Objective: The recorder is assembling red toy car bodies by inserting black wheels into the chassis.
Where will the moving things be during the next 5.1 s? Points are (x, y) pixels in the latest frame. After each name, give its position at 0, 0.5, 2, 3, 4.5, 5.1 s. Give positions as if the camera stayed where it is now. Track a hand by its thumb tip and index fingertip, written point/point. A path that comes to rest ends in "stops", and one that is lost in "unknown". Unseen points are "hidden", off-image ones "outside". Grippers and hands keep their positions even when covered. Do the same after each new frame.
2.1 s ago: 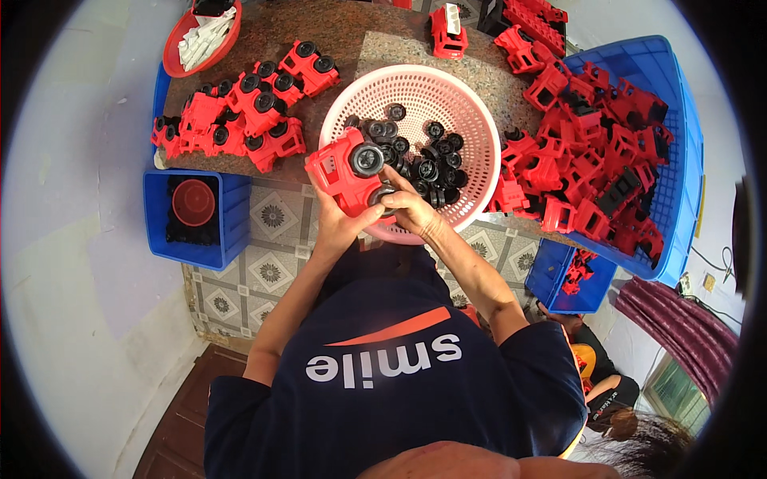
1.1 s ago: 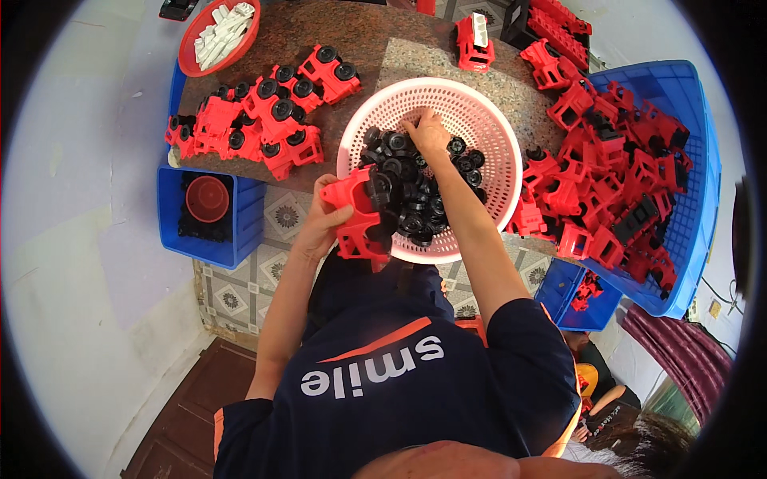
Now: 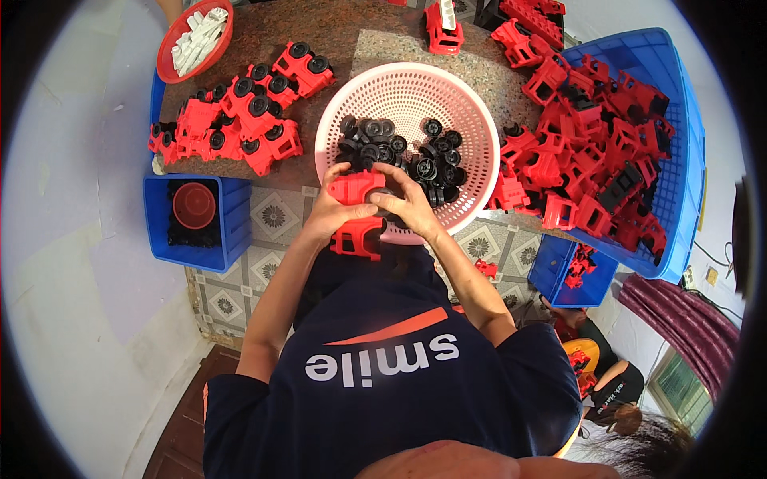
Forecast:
red toy truck body: (357, 213) (341, 193) (196, 145) (348, 46) stops
red toy truck body: (516, 44) (516, 44) (516, 44) (516, 44) (368, 134) (438, 196)
black toy wheel: (376, 199) (348, 167) (201, 123) hidden hidden hidden
left hand: (373, 207)/(348, 166) (342, 174)/(319, 159) (223, 156)/(182, 134) (403, 40)/(373, 10) (339, 111)/(371, 108) (439, 164)/(438, 137)
right hand: (371, 199)/(375, 168) (376, 126)/(383, 117) (317, 157)/(318, 119) (533, 37)/(554, 33) (408, 131)/(425, 121) (493, 235)/(500, 221)

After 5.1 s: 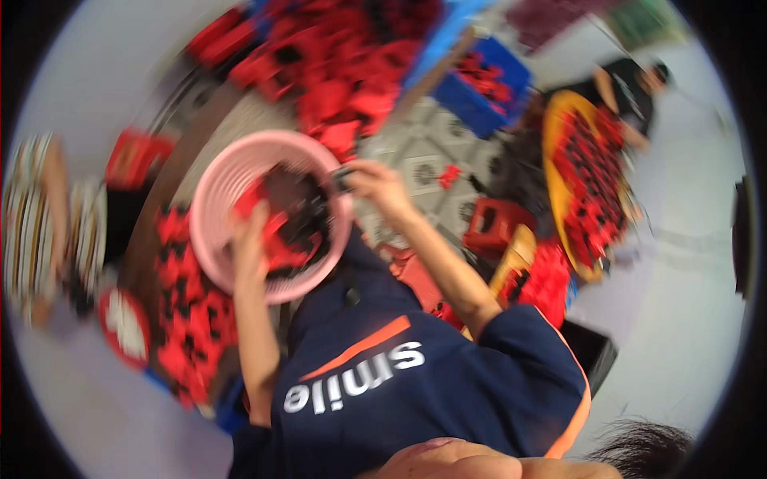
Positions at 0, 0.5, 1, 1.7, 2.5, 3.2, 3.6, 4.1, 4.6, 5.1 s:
red toy truck body: (283, 222) (271, 245) (290, 281) (237, 270) (248, 259) (281, 349) (264, 287) (272, 283) (287, 296) (262, 284)
black toy wheel: (343, 180) (280, 214) (303, 264) (227, 250) (234, 234) hidden hidden hidden hidden hidden
black toy wheel: hidden hidden hidden hidden hidden hidden (289, 208) (266, 258) (286, 277) (247, 266)
left hand: (263, 209)/(250, 196) (263, 222)/(236, 217) (297, 270)/(263, 256) (225, 255)/(219, 253) (255, 250)/(230, 245) (250, 329)/(266, 285) (233, 280)/(230, 277) (267, 261)/(248, 264) (283, 280)/(257, 272) (247, 271)/(232, 283)
right hand: (351, 179)/(345, 166) (284, 214)/(278, 199) (303, 263)/(284, 241) (279, 197)/(284, 191) (271, 245)/(259, 227) (318, 321)/(278, 328) (292, 210)/(296, 196) (277, 253)/(268, 242) (294, 274)/(272, 250) (267, 203)/(265, 190)

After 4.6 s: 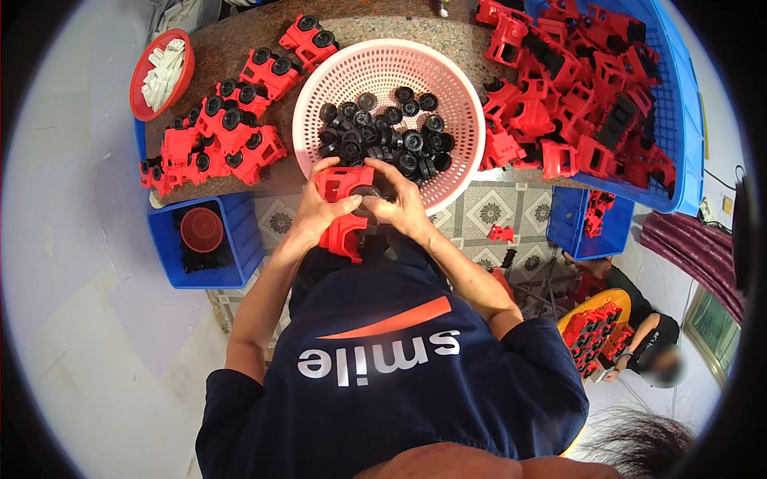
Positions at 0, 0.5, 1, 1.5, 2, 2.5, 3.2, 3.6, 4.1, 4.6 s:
red toy truck body: (345, 212) (336, 179) (341, 156) (352, 154) (365, 169) (291, 25) (315, 36) stops
red toy truck body: (506, 42) (506, 42) (506, 42) (506, 42) (506, 42) (506, 42) (506, 42) (481, 19) (354, 87) (343, 133)
black toy wheel: (364, 200) (344, 154) (354, 128) (364, 129) (386, 154) (299, 8) (324, 22) stops
black toy wheel: hidden (397, 110) (373, 171) (380, 173) (386, 200) (315, 34) (327, 45) stops
left hand: (358, 199)/(338, 160) (335, 155)/(305, 142) (343, 127)/(317, 119) (362, 166)/(327, 129) (384, 204)/(341, 134) (315, 31)/(263, 21) (484, 70)/(467, 22) (478, 45)/(461, 13) (318, 100)/(317, 82) (335, 106)/(327, 91)
right hand: (367, 200)/(370, 161) (393, 112)/(402, 101) (376, 171)/(376, 157) (379, 171)/(379, 145) (371, 154)/(385, 110) (447, 106)/(469, 89) (489, 46)/(497, 35) (497, 47)/(506, 34) (420, 109)/(425, 100) (433, 105)/(431, 101)

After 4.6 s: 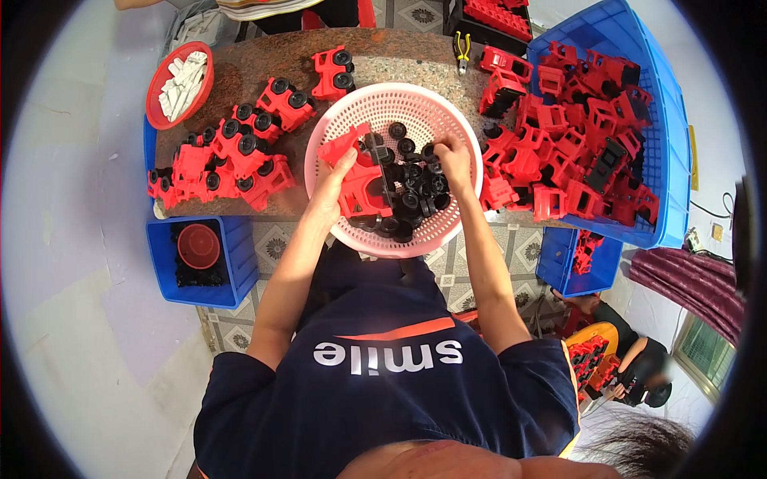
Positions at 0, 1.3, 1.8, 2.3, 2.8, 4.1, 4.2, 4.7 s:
red toy truck body: (362, 174) (351, 234) (348, 171) (374, 177) (386, 197) (364, 216) (364, 225) (353, 188)
black toy wheel: (439, 148) (359, 223) (354, 145) (386, 150) (372, 191) hidden hidden hidden
black toy wheel: hidden hidden (406, 164) (392, 192) (389, 234) hidden hidden hidden
black toy wheel: hidden hidden hidden hidden hidden (386, 205) (384, 217) (358, 164)
left hand: (353, 145)/(345, 129) (358, 225)/(354, 205) (354, 152)/(341, 135) (379, 176)/(355, 149) (310, 209)/(339, 146) (377, 208)/(352, 177) (376, 219)/(353, 186) (349, 167)/(331, 160)
right hand: (438, 148)/(436, 144) (368, 222)/(364, 198) (410, 162)/(411, 151) (395, 191)/(392, 174) (389, 246)/(393, 180) (386, 196)/(404, 167) (382, 214)/(387, 179) (412, 139)/(420, 127)

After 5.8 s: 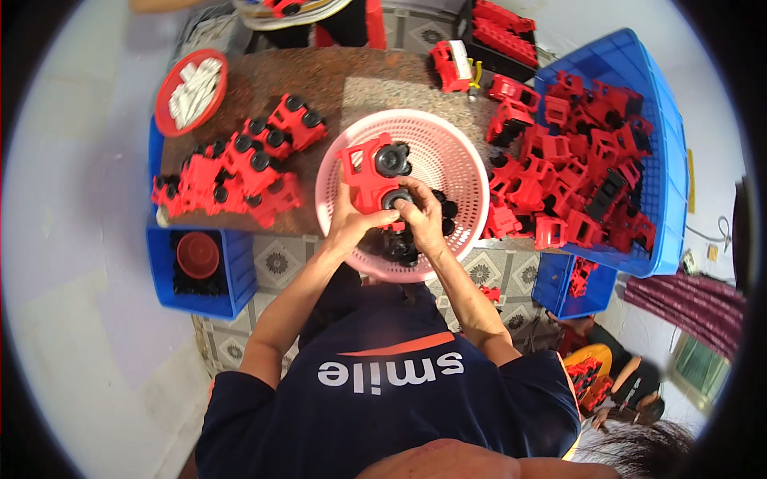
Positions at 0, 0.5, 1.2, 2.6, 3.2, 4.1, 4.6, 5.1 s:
red toy truck body: (374, 180) (346, 96) (303, 124) stops
red toy truck body: (508, 123) (507, 125) (376, 238) (359, 233) (360, 253) (334, 210) (367, 213) (364, 229)
black toy wheel: (391, 159) (361, 81) (295, 104) stops
black toy wheel: (397, 202) (356, 108) (313, 119) stops
black toy wheel: hidden hidden (399, 151) (384, 226) (378, 247) (335, 185) (379, 187) (376, 219)
black toy wheel: hidden hidden hidden hidden hidden (387, 175) (389, 226) (395, 259)
left hand: (394, 214)/(366, 165) (355, 106)/(344, 94) (379, 226)/(361, 202) (362, 216)/(350, 186) (371, 254)/(342, 203) (333, 195)/(311, 183) (375, 206)/(357, 178) (330, 211)/(336, 192)
right hand: (398, 204)/(397, 180) (507, 123)/(529, 115) (393, 159)/(407, 151) (387, 225)/(388, 213) (377, 251)/(381, 210) (389, 175)/(393, 171) (389, 222)/(387, 203) (390, 261)/(386, 211)

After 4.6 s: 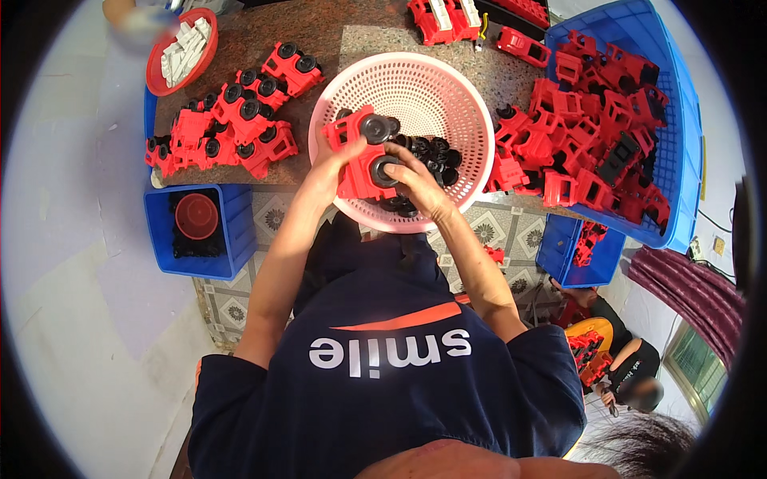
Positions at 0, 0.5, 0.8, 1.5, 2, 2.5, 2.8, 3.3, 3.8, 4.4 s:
red toy truck body: (362, 156) (357, 171) (337, 230) (354, 181) (354, 193) (353, 219) (341, 183) (351, 147) (360, 147) (349, 126)
black toy wheel: (375, 128) (371, 160) hidden hidden hidden hidden hidden hidden hidden hidden
black toy wheel: (386, 170) (391, 204) hidden hidden hidden hidden hidden hidden hidden hidden
black toy wheel: hidden hidden hidden (383, 156) (377, 172) (373, 210) (341, 157) (358, 120) (368, 123) (359, 99)
black toy wheel: hidden hidden hidden (396, 101) (396, 101) (396, 101) (397, 100) (389, 152) (387, 165) (368, 143)
left hand: (370, 147)/(351, 120) (319, 151)/(329, 135) (319, 220)/(346, 181) (355, 158)/(335, 145) (368, 178)/(344, 151) (367, 214)/(346, 178) (338, 161)/(330, 150) (354, 126)/(329, 115) (377, 162)/(346, 128) (368, 149)/(331, 102)
right hand: (385, 165)/(384, 146) (386, 206)/(381, 152) (372, 184)/(356, 156) (386, 155)/(381, 139) (376, 176)/(376, 157) (379, 202)/(375, 175) (393, 121)/(391, 103) (386, 156)/(388, 140) (386, 168)/(396, 130) (373, 145)/(380, 115)

